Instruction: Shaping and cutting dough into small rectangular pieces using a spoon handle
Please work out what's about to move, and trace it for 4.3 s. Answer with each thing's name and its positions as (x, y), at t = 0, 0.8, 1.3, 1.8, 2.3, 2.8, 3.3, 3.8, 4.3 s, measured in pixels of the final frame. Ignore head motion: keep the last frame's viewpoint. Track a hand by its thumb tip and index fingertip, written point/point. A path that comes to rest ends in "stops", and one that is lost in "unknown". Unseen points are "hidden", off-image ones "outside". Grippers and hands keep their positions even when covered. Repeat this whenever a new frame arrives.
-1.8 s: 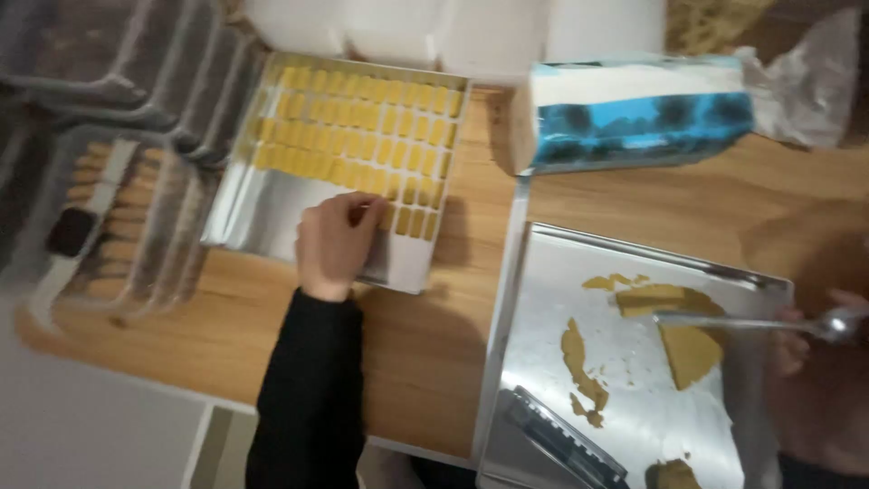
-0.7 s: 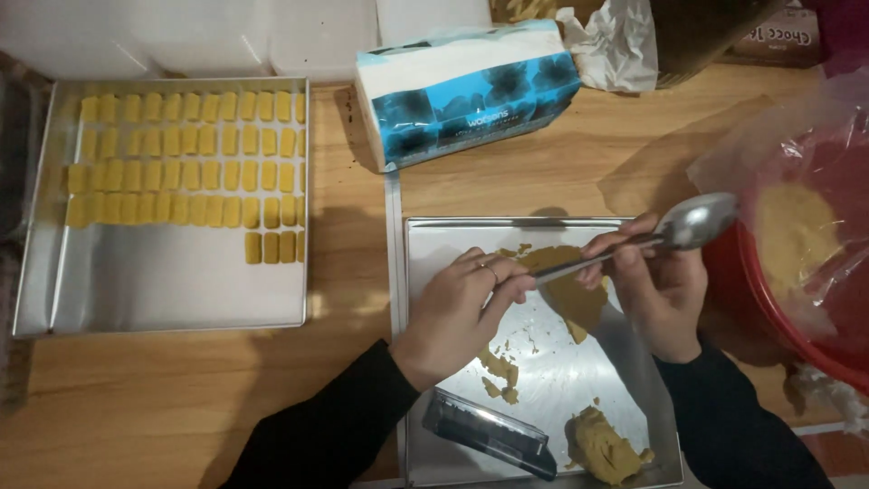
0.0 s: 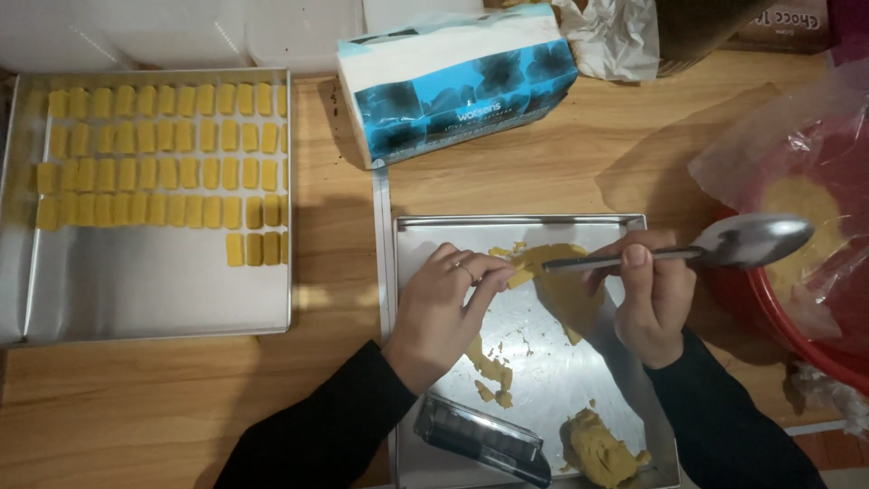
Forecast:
metal spoon: (686, 253) (676, 240) (637, 247) (634, 246) (633, 247) (629, 253) (620, 256) (634, 243) (636, 236)
left hand: (509, 274)/(510, 272) (527, 296)/(473, 323) (500, 286)/(505, 277) (499, 289)/(504, 280) (501, 289)/(506, 282) (503, 291)/(504, 284) (502, 291)/(504, 282) (501, 289)/(503, 282) (498, 281)/(501, 273)
right hand: (643, 248)/(613, 252) (634, 240)/(615, 249) (592, 239)/(577, 265) (597, 243)/(580, 268) (590, 244)/(576, 258) (579, 248)/(570, 256) (572, 247)/(569, 260) (583, 241)/(573, 271) (598, 234)/(586, 254)

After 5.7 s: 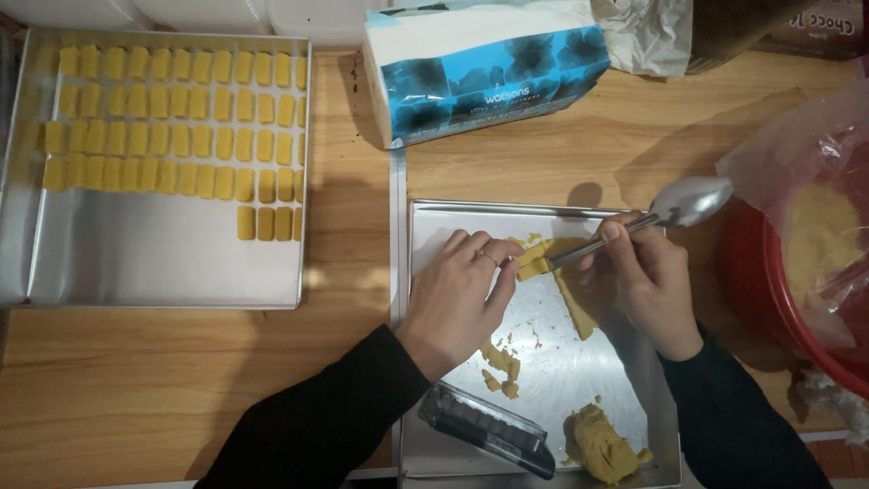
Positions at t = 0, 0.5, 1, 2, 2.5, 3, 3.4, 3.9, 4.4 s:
metal spoon: (644, 223) (644, 223) (645, 224) (620, 237) (635, 227) (623, 244) (619, 249) stops
small rectangular dough piece: (534, 269) (534, 269) (534, 269) (526, 278) (550, 274) (529, 282) (519, 282) (520, 275) (516, 274)
left hand: (513, 264)/(519, 255) (512, 265)/(518, 256) (510, 264)/(517, 256) (510, 251)/(519, 243) (548, 301)/(536, 250) (545, 301)/(546, 257) (542, 297)/(543, 256) (528, 281)/(527, 258) (531, 287)/(534, 254)
right hand: (614, 225)/(591, 242) (612, 228)/(590, 243) (610, 230)/(592, 248) (584, 243)/(569, 267) (618, 227)/(595, 243) (591, 248)/(567, 257) (590, 254)/(564, 254) (617, 233)/(583, 238) (608, 247)/(577, 250)

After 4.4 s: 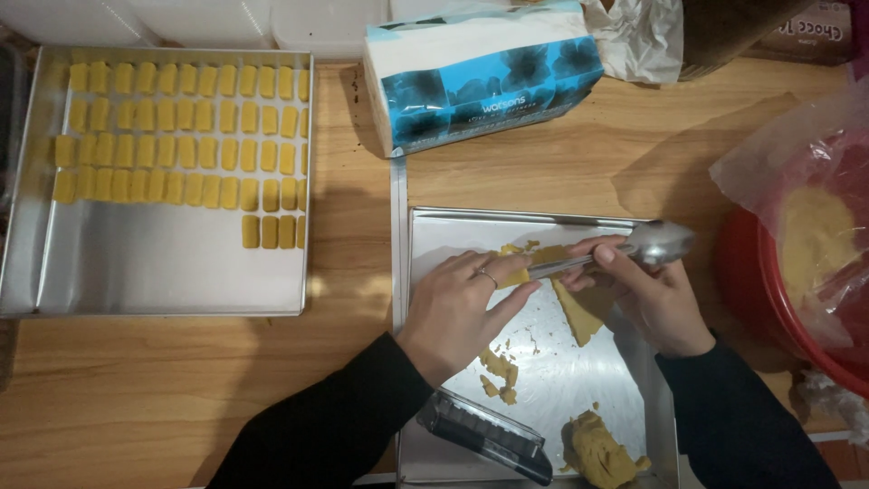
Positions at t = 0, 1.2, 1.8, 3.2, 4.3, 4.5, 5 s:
metal spoon: (614, 254) (601, 243) (598, 245) (613, 235) (641, 227) stops
small rectangular dough piece: (513, 277) (554, 335) (552, 337) (552, 304) (542, 264) stops
left hand: (529, 290)/(531, 258) (551, 368)/(574, 312) (551, 370)/(571, 316) (552, 333)/(563, 270) (521, 285)/(511, 283) (523, 287)/(514, 270) (523, 288)/(516, 274)
right hand: (604, 250)/(574, 254) (601, 245)/(580, 285) (597, 247)/(579, 285) (614, 227)/(583, 254) (633, 228)/(601, 236) stops

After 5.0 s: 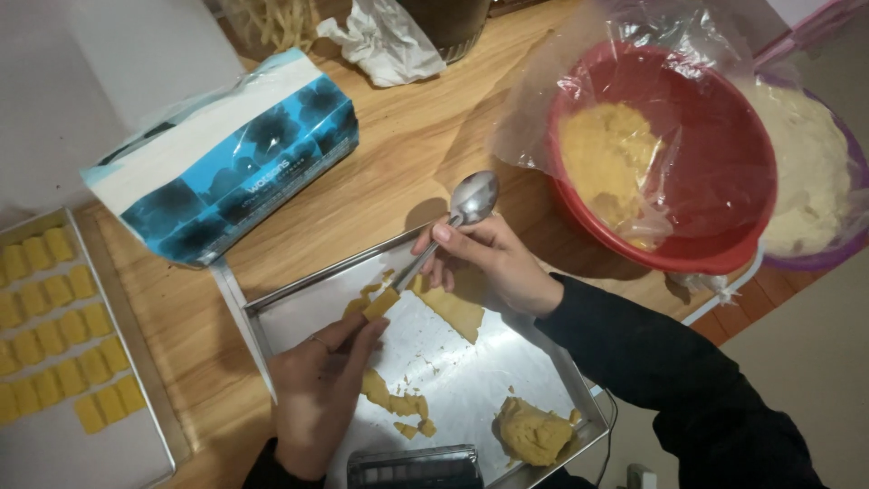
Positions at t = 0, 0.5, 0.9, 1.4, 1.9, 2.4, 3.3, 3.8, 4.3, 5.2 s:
metal spoon: (447, 230) (450, 231) (449, 230) (445, 240) (435, 268) (446, 235) (422, 294) (424, 292) (441, 242) (440, 243)
small rectangular dough piece: (382, 304) (381, 302) (387, 301) (415, 344) (431, 364) (401, 314) (439, 389) (442, 386) (429, 335) (410, 332)
left hand: (381, 330)/(374, 317) (381, 314)/(366, 300) (383, 327)/(354, 290) (417, 374)/(414, 307) (429, 399)/(432, 339) (413, 351)/(372, 279) (435, 421)/(445, 372) (435, 416)/(445, 368) (420, 369)/(410, 311) (418, 372)/(386, 288)
right hand: (438, 234)/(415, 256) (440, 227)/(421, 248) (440, 229)/(421, 247) (438, 245)/(427, 279) (431, 267)/(432, 304) (438, 229)/(426, 264) (414, 306)/(432, 338) (415, 300)/(437, 334) (433, 240)/(434, 277) (432, 242)/(427, 279)

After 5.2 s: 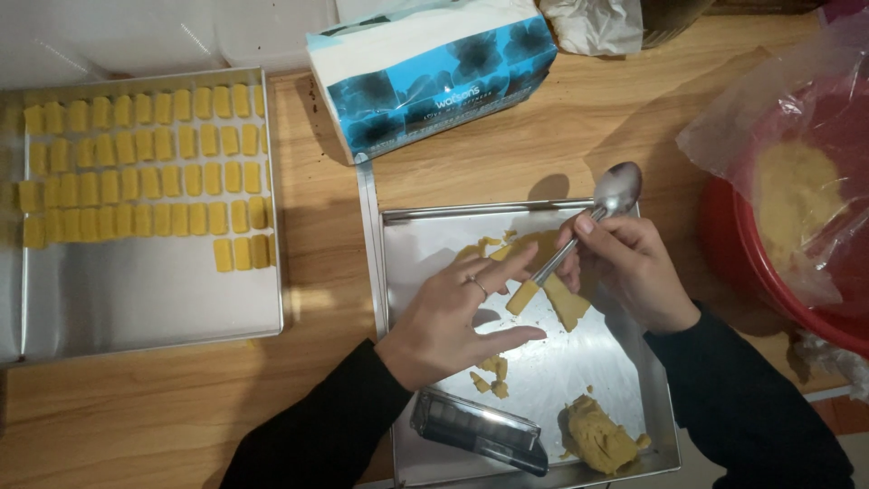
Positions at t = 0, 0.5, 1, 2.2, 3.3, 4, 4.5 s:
metal spoon: (589, 223) (563, 250) (564, 247) (574, 236) (579, 229) (593, 228) (604, 219)
small rectangular dough piece: (523, 297) (534, 346) (533, 342) (532, 321) (535, 316) (517, 294) (510, 283)
left hand: (538, 334)/(538, 245) (535, 374)/(553, 322) (537, 375)/(552, 319) (533, 361)/(542, 288) (529, 341)/(547, 268) (527, 311)/(532, 271) (515, 297)/(522, 266)
right hand: (581, 220)/(558, 253) (555, 254)/(551, 293) (557, 249)/(550, 290) (568, 234)/(556, 272) (575, 222)/(560, 261) (583, 227)/(560, 246) (589, 218)/(566, 238)

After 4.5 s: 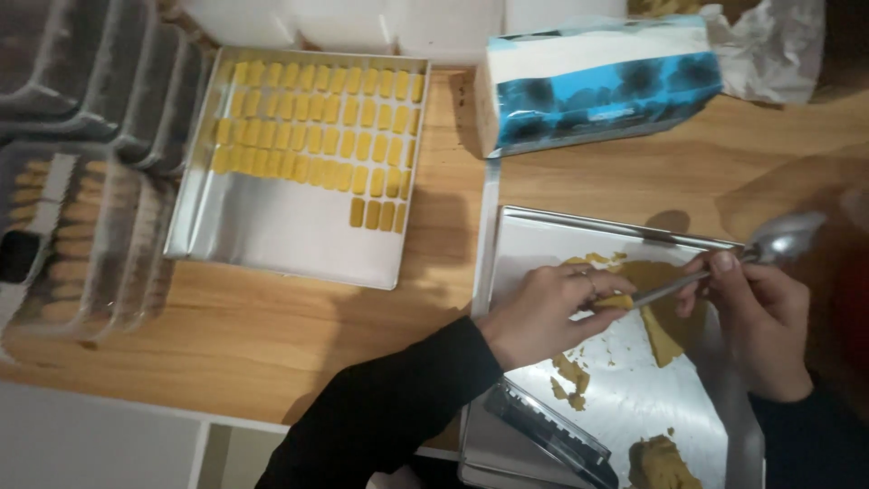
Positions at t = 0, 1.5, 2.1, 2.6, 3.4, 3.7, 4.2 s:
metal spoon: (733, 262) (726, 337) (737, 342) (736, 346) (722, 342) (730, 342) (738, 330)
small rectangular dough piece: (615, 302) (640, 281) (641, 281) (640, 284) (630, 287) stops
left hand: (623, 315)/(636, 287) (627, 281)/(645, 256) (628, 283)/(646, 256) (627, 282)/(648, 259) (632, 282)/(644, 257) (630, 287)/(639, 266) (640, 289)/(650, 278)
right hand: (717, 258)/(683, 273) (686, 337)/(683, 335) (697, 327)/(685, 338) (694, 330)/(685, 340) (696, 324)/(683, 336) (710, 323)/(695, 330) (723, 323)/(707, 311)

